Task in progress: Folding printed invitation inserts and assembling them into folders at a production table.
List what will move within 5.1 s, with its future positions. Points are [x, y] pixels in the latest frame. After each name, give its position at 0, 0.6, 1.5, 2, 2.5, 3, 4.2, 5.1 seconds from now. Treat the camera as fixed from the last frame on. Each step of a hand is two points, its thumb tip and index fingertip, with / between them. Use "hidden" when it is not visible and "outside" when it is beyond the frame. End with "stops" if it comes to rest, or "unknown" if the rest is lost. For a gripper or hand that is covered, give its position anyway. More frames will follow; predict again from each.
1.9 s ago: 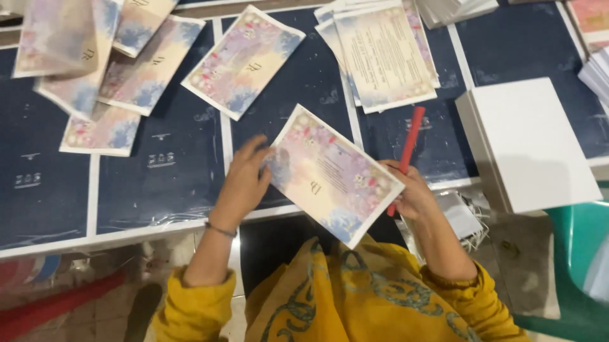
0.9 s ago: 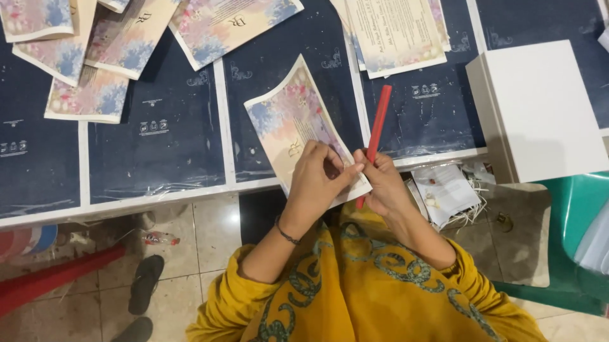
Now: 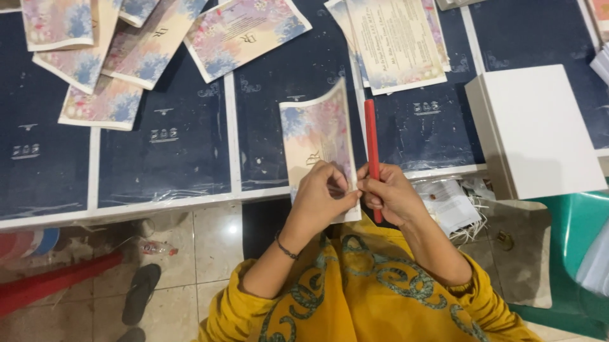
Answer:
red folding stick: [374, 160] [389, 136] outside [470, 140] [392, 126] [392, 127] [375, 128] [356, 157]
floral invitation cover: [319, 152] [296, 131] [280, 143] [280, 143] [259, 137] [258, 137] [322, 133] [320, 129]
white insert board: [542, 131] [542, 131] [542, 129] [390, 122] [329, 128] [331, 128] hidden hidden
left hand: [364, 195]/[342, 190] [219, 177]/[213, 173] [196, 184]/[192, 176] [303, 182]/[301, 165] [290, 186]/[289, 172] [291, 185]/[289, 171] [342, 165]/[330, 135] [351, 168]/[331, 143]
right hand: [357, 184]/[358, 177] [381, 164]/[381, 154] [563, 136]/outside [432, 138]/[443, 149] [367, 145]/[372, 135] [367, 146]/[376, 138] [361, 161]/[367, 137] [355, 184]/[358, 154]

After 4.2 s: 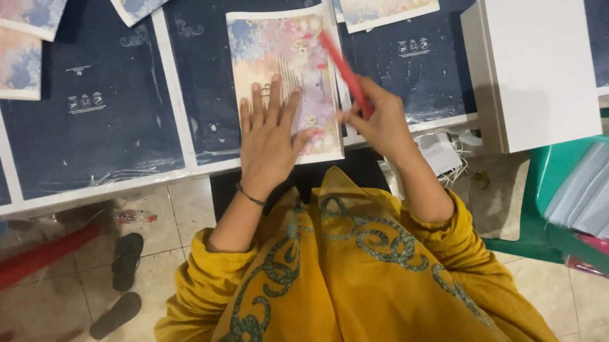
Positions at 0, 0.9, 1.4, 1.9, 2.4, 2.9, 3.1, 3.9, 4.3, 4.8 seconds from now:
red folding stick: [350, 78] [329, 115] [338, 100] [255, 133] [229, 89] [339, 54] [347, 94] [419, 70] [374, 73] [346, 116]
floral invitation cover: [285, 87] [282, 84] [285, 87] [286, 90] [283, 95] [282, 95] [288, 92] outside stops
floral invitation cover: [138, 10] [138, 10] [138, 10] [138, 10] [138, 10] [138, 10] [138, 10] outside [201, 7] [275, 85]
left hand: [312, 127]/[296, 90] [322, 131]/[299, 99] [323, 132]/[302, 91] [343, 187]/[341, 159] [337, 191]/[346, 162] [278, 166]/[279, 136] [291, 169]/[280, 137] outside [130, 1]/outside [305, 130]/[303, 129]
right hand: [335, 120]/[341, 90] [330, 147]/[331, 111] [346, 118]/[344, 106] [310, 95]/[303, 80] [262, 88]/[268, 73] [341, 80]/[349, 78] [334, 107]/[339, 101] [399, 90]/[399, 85] [351, 92]/[348, 78] [330, 122]/[330, 126]

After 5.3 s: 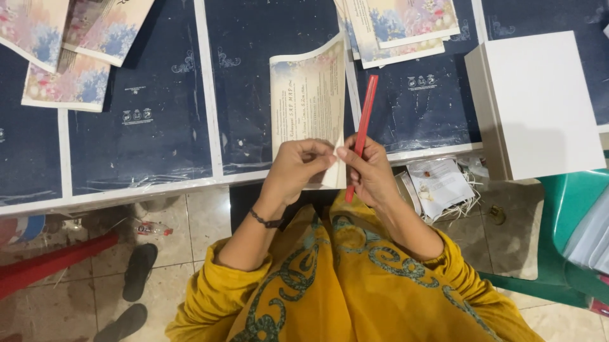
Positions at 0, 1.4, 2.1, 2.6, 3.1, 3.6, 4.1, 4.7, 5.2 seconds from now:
red folding stick: [362, 138] outside [384, 94] [372, 95] [351, 98] [343, 101] [354, 123] [369, 114] [311, 102]
floral invitation cover: [308, 114] [263, 119] [239, 117] [235, 120] [257, 121] [252, 121] [305, 111] [284, 105] [294, 143]
white insert board: [544, 105] [545, 100] [310, 104] [304, 103] [306, 108] [306, 111] hidden hidden hidden
left hand: [336, 158]/[334, 155] [191, 163]/[188, 156] [281, 164]/[278, 148] [277, 169]/[277, 155] [276, 173]/[280, 160] [231, 184]/[212, 158] [331, 148]/[323, 117] [325, 173]/[332, 142] unknown
right hand: [339, 149]/[345, 148] [561, 109]/outside [353, 121]/[369, 110] [354, 118]/[370, 100] [345, 132]/[361, 117] [340, 132]/[355, 120] [343, 157]/[351, 121] [358, 133]/[362, 130] [323, 118]/[329, 98]

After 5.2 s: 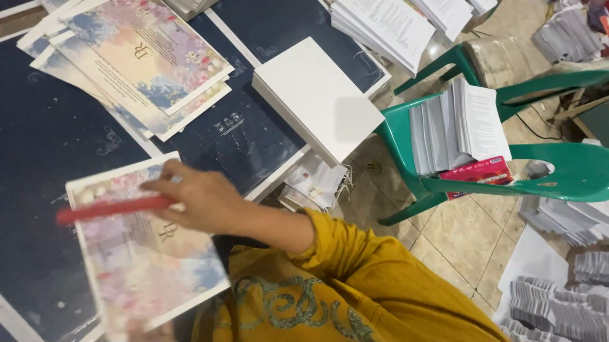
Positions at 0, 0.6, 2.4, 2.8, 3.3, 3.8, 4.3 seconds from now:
red folding stick: [128, 206] [127, 233] [78, 219] [190, 109] [67, 204] [113, 180] [177, 54]
floral invitation cover: [147, 247] [156, 234] [123, 241] [104, 232] [93, 241] [85, 248] [113, 99]
right hand: [154, 212]/[147, 190] [116, 252]/[93, 221] [111, 224]/[83, 207] [193, 133]/[185, 109] [74, 196]/[51, 191] [122, 184]/[88, 184] [173, 101]/[196, 92]

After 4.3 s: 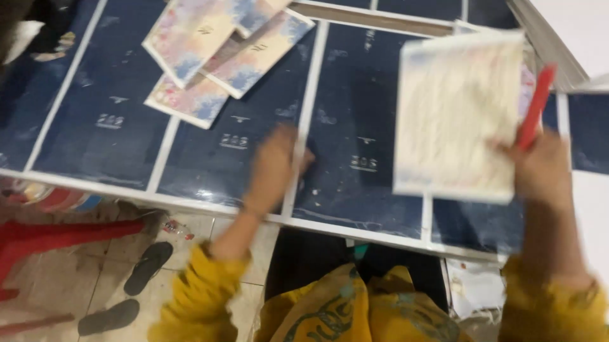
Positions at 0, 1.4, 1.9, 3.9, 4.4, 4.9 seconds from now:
red folding stick: [533, 119] [431, 226] [431, 242] outside outside outside
floral invitation cover: [459, 116] [509, 127] stops
floral invitation cover: [262, 53] [376, 212] [374, 211] [330, 179] stops
white insert board: [592, 223] [592, 223] [592, 223] [603, 242] [593, 233] outside
left hand: [310, 153]/[304, 142] [429, 274]/[402, 263] [412, 273]/[400, 259] unknown
right hand: [486, 144]/[507, 150] [411, 229]/[409, 235] [409, 242]/[412, 247] outside outside outside

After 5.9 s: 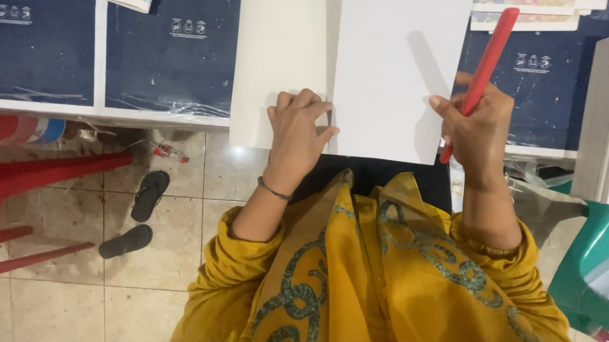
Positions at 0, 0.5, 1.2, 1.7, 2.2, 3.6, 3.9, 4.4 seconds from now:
red folding stick: [478, 85] [465, 80] [435, 79] [446, 81] [406, 112] [328, 13] [317, 100] [396, 103]
floral invitation cover: [290, 68] [290, 70] [302, 74] [370, 67] [364, 69] [351, 67] [354, 62] [354, 74]
left hand: [336, 131]/[333, 109] [336, 132]/[331, 103] [282, 172]/[277, 143] [395, 122]/[391, 73] [396, 126]/[392, 82] [398, 173]/[419, 130] [391, 175]/[420, 129] [319, 143]/[336, 98]
right hand: [431, 96]/[449, 85] [422, 101]/[446, 101] [413, 108]/[433, 105] [420, 102]/[441, 73] [395, 140]/[412, 94] [343, 3]/outside [332, 88]/[323, 110] [394, 107]/[380, 89]

